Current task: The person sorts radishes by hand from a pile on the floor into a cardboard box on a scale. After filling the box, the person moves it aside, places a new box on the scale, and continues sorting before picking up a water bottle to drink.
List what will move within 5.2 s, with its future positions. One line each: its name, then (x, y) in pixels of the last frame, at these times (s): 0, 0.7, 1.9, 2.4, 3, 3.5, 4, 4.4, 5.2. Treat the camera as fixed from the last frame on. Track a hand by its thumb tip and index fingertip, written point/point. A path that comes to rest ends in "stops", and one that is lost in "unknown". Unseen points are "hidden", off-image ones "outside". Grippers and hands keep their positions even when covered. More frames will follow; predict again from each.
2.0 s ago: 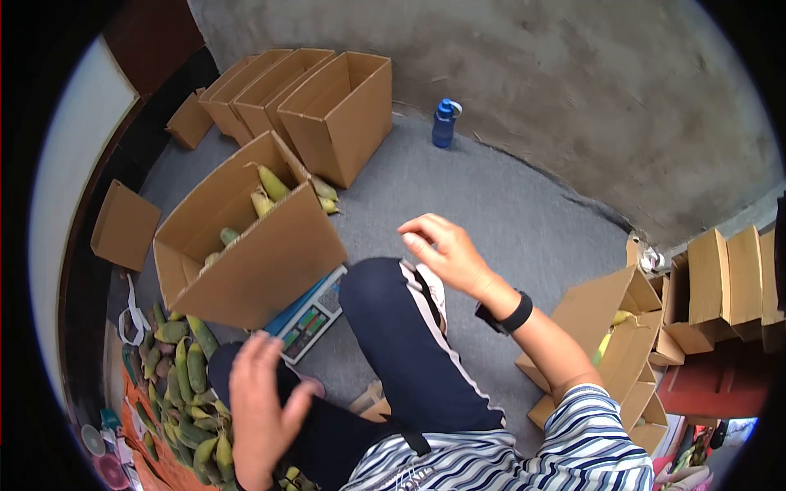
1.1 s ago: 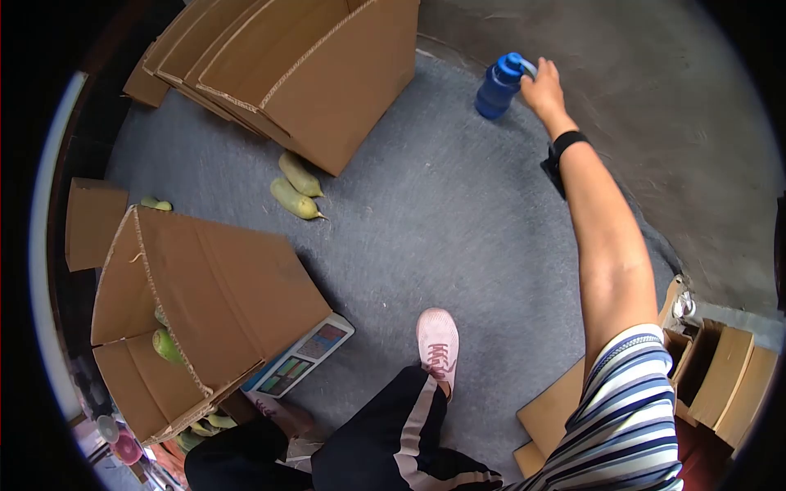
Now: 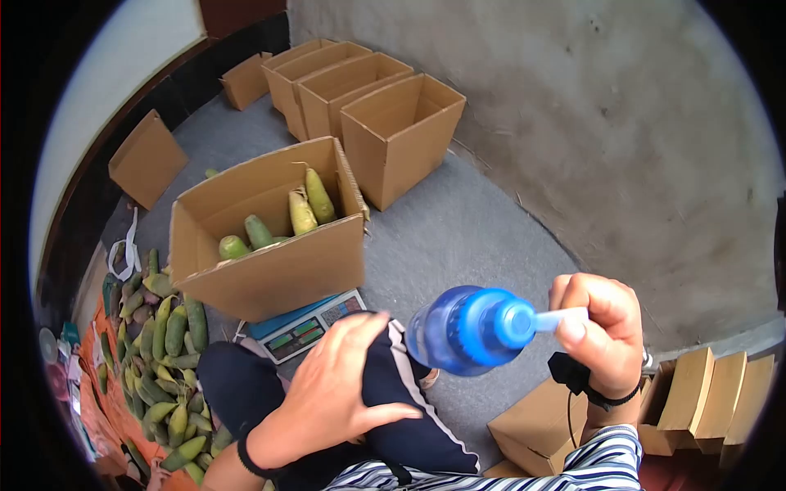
blue plastic water bottle: (459, 331) (256, 453) (293, 481) (257, 437) (255, 441) (270, 442) (289, 440) stops
blue bottle cap with white strap: (497, 325) outside outside (210, 466) (207, 467) (215, 480) (239, 485) (251, 485) (248, 485)
left hand: (415, 415)/(380, 325) outside/(172, 455) outside (259, 484)/(225, 432) (252, 474)/(212, 431) outside/(216, 430) outside/(227, 438) outside/(239, 426) outside/(238, 437)
right hand: (554, 324)/(570, 338) outside/(258, 452) outside/(278, 450) (262, 482)/(247, 410) (254, 470)/(247, 416) (274, 468)/(266, 413) (288, 465)/(291, 418) (294, 466)/(305, 417) (296, 463)/(303, 420)

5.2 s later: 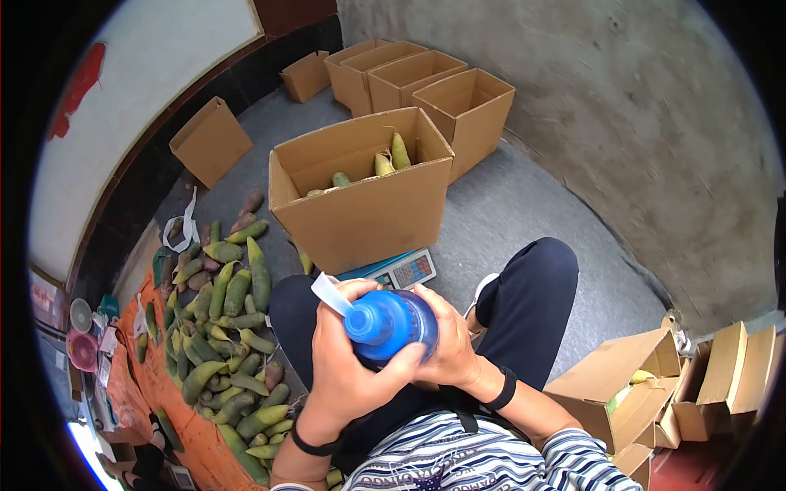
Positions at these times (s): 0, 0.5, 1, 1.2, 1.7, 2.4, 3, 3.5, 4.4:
blue plastic water bottle: (399, 327) (404, 320) (413, 333) (433, 355) (583, 410) hidden hidden (590, 476) hidden
blue bottle cap with white strap: (375, 324) (378, 313) (295, 316) (255, 365) hidden hidden hidden hidden hidden
left hand: (418, 352)/(367, 284) (418, 350)/(348, 267) (272, 371)/(314, 274) (211, 445)/(283, 300) unknown
right hand: (389, 363)/(420, 289) (391, 357)/(427, 280) (392, 361)/(434, 284) (414, 361)/(456, 288) (566, 424)/(656, 413) unknown

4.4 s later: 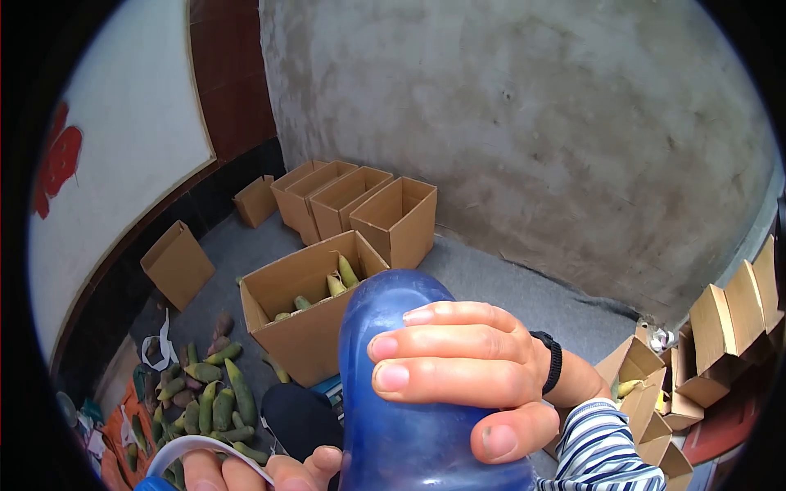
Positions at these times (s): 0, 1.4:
blue bottle cap with white strap: (154, 486) (132, 488)
left hand: outside/(198, 489) outside
right hand: (417, 449)/(477, 438) (400, 465)/(490, 462)

